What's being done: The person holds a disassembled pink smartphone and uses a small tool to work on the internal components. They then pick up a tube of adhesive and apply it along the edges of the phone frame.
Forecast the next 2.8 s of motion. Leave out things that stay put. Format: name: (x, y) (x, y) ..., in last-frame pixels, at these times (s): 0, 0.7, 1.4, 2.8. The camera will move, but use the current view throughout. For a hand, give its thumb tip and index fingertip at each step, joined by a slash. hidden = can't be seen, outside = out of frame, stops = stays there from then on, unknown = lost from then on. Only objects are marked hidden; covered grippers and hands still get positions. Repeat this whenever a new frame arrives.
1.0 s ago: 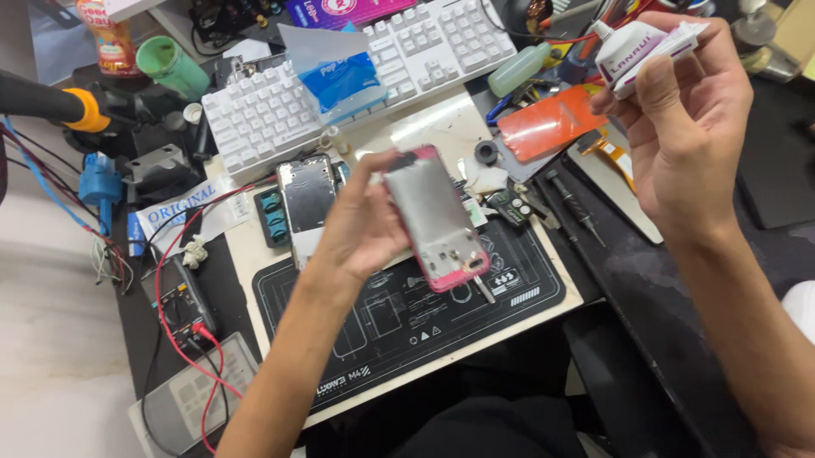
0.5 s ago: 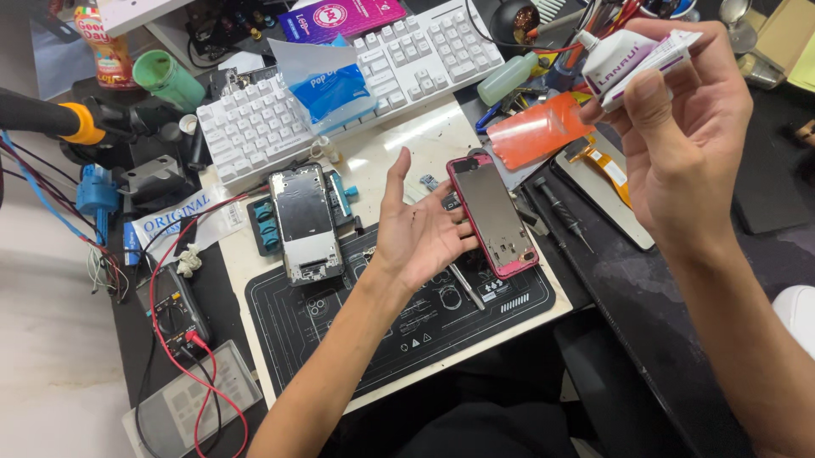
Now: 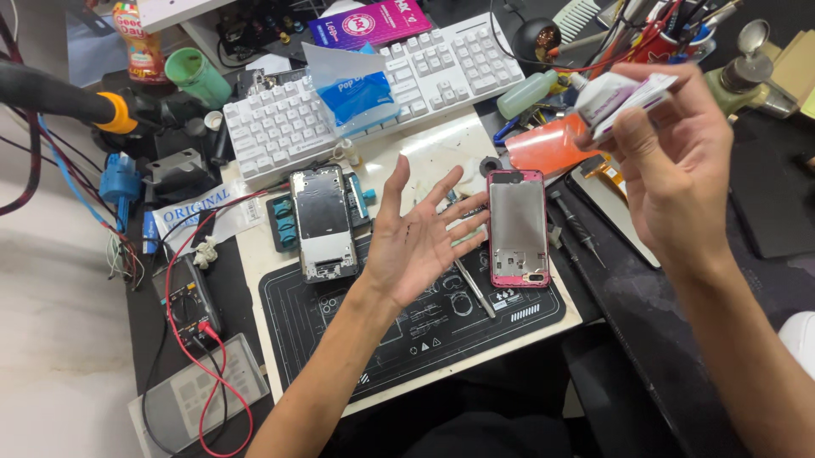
white and purple adhesive tube: (615, 99) (473, 193) (462, 199) (462, 200)
left hand: (396, 168)/(466, 170) (468, 223)/(460, 189) (460, 227)/(452, 188) (458, 214)/(467, 183)
right hand: (621, 112)/(617, 86) (481, 211)/(476, 178) (476, 214)/(471, 185) (476, 233)/(474, 212)

